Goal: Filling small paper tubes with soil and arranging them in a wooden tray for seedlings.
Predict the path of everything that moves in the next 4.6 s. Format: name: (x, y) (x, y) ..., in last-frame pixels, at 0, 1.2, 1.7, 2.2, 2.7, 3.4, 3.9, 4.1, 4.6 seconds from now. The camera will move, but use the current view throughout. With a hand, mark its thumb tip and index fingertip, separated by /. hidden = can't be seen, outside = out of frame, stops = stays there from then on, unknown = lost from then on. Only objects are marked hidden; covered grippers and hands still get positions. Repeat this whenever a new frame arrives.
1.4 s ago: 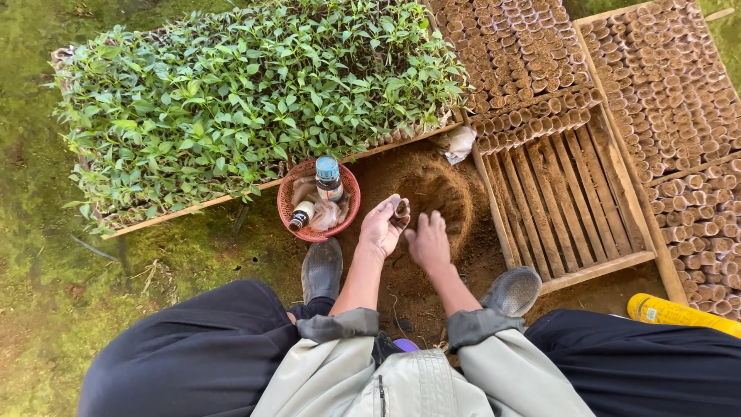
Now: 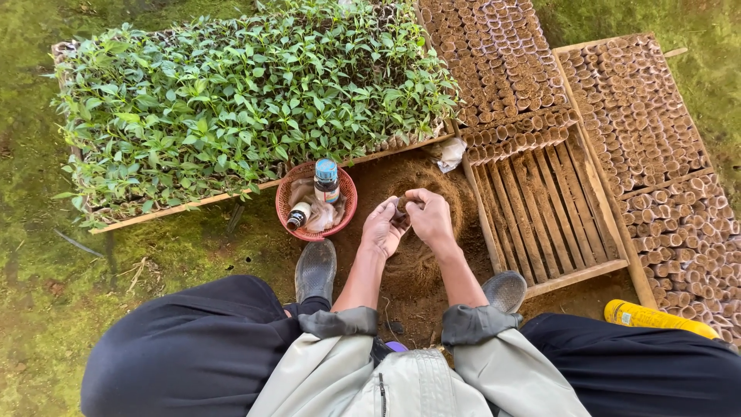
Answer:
left hand: (391, 203)/(393, 198) (377, 201)/(389, 200) (379, 198)/(391, 196) (380, 198)/(391, 195) (382, 197)/(392, 193) (376, 199)/(385, 197) (376, 195)/(389, 193) (378, 194)/(390, 191) (385, 192)/(393, 187)
right hand: (407, 207)/(404, 196) (399, 245)/(411, 233) (406, 236)/(405, 228) (405, 200)/(404, 192) (396, 201)/(405, 197) (401, 234)/(410, 230) (402, 257)/(396, 255) (417, 220)/(415, 212) (412, 191)/(414, 186)

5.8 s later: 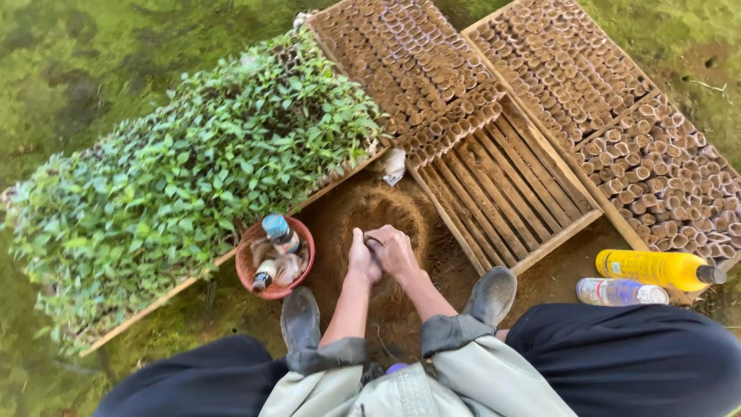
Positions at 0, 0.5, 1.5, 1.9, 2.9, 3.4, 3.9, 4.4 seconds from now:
small soil-filled seedling tube: (370, 241) (455, 176) (507, 92) (504, 92) hidden hidden hidden hidden
left hand: (355, 226)/(375, 229) (411, 221)/(401, 199) (404, 245)/(389, 229) (407, 240)/(391, 227) (371, 237)/(368, 246) (368, 240)/(367, 247) (370, 236)/(370, 239) (373, 234)/(375, 234)
right hand: (376, 233)/(377, 228) (460, 175)/(460, 173) (503, 93)/(502, 91) (506, 105)/(508, 101) (405, 171)/(406, 176) (405, 175)/(404, 178) (407, 184)/(404, 187) (397, 175)/(400, 187)

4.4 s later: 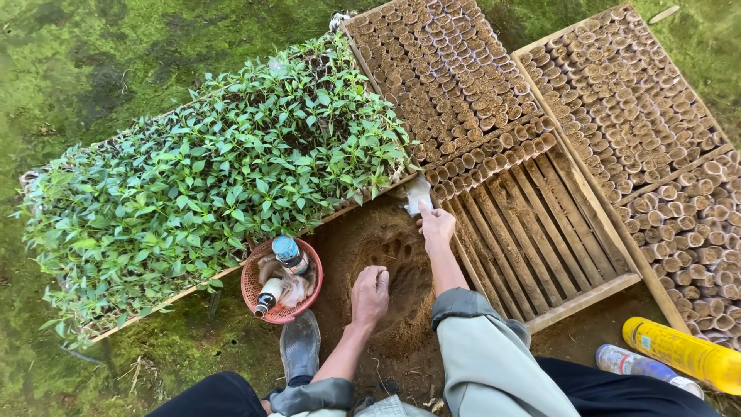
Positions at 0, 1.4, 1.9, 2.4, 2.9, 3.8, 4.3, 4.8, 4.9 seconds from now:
small translucent seedling tube: hidden (420, 207) (409, 226) (384, 278) (378, 293) (386, 277) (379, 276) (379, 288) (380, 289)
left hand: (385, 273)/(387, 272) (372, 274)/(374, 285) (372, 271)/(376, 270) (376, 273)/(380, 267) (367, 276)/(376, 285) (380, 272)/(381, 275) (372, 279)/(371, 275) stops
right hand: (421, 203)/(422, 216) (423, 208)/(425, 208) (410, 232)/(411, 233) (379, 295)/(379, 290) (381, 309)/(381, 306) (411, 298)/(422, 280) (404, 297)/(404, 286) (387, 294)/(385, 283) (387, 295)/(383, 285)

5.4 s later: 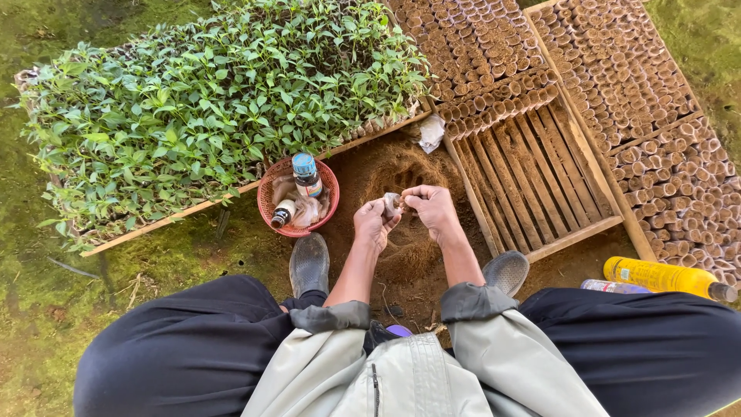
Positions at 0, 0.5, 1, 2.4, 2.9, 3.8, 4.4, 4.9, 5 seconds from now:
small translucent seedling tube: (391, 204) (394, 203) (394, 203) (396, 208) (401, 200) (408, 196) (409, 192) (404, 190) (399, 190)
left hand: (380, 200)/(384, 200) (383, 199)/(385, 201) (381, 199)/(384, 201) (388, 197)/(392, 196) (396, 195)/(399, 194) (397, 197)/(399, 198) (404, 196)/(400, 194) (397, 190)/(395, 190) (394, 189)/(394, 191)
right hand: (404, 197)/(402, 189) (409, 202)/(400, 192) (414, 201)/(403, 192) (407, 217)/(399, 205) (400, 213)/(397, 210) (407, 209)/(405, 206) (408, 209)/(407, 203) (414, 201)/(415, 193) (420, 198)/(420, 189)

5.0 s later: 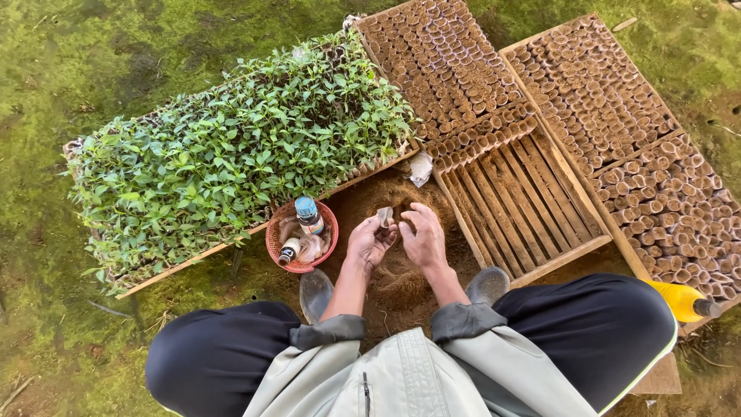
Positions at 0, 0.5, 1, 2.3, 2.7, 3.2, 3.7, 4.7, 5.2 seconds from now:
left hand: (379, 216)/(379, 218) (370, 204)/(373, 207) (375, 199)/(380, 200) (365, 207)/(371, 212) (366, 209)/(372, 214) (368, 210)/(374, 214) (375, 212)/(380, 214) (366, 206)/(371, 201) (364, 204)/(369, 197)
right hand: (401, 223)/(401, 216) (412, 226)/(415, 216) (411, 240)/(412, 224) (385, 209)/(379, 202) (389, 212)/(381, 205) (385, 211)/(377, 207) (383, 223)/(381, 219) (390, 238)/(394, 220) (395, 252)/(393, 245)

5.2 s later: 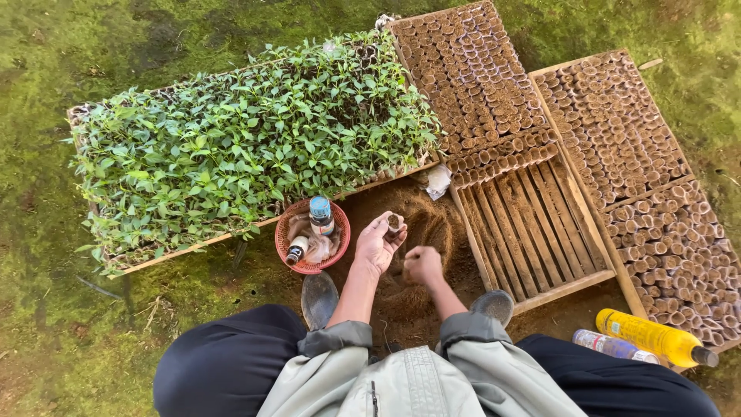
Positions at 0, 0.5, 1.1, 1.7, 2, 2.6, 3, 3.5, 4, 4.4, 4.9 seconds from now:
right hand: (403, 269)/(403, 261) (405, 219)/(402, 211) (402, 221)/(394, 216) (400, 232)/(396, 225) (399, 235)/(394, 232) (408, 227)/(414, 213) (392, 272)/(391, 254) (409, 240)/(409, 234) (402, 223)/(396, 214) (401, 224)/(393, 218) (405, 229)/(400, 220)

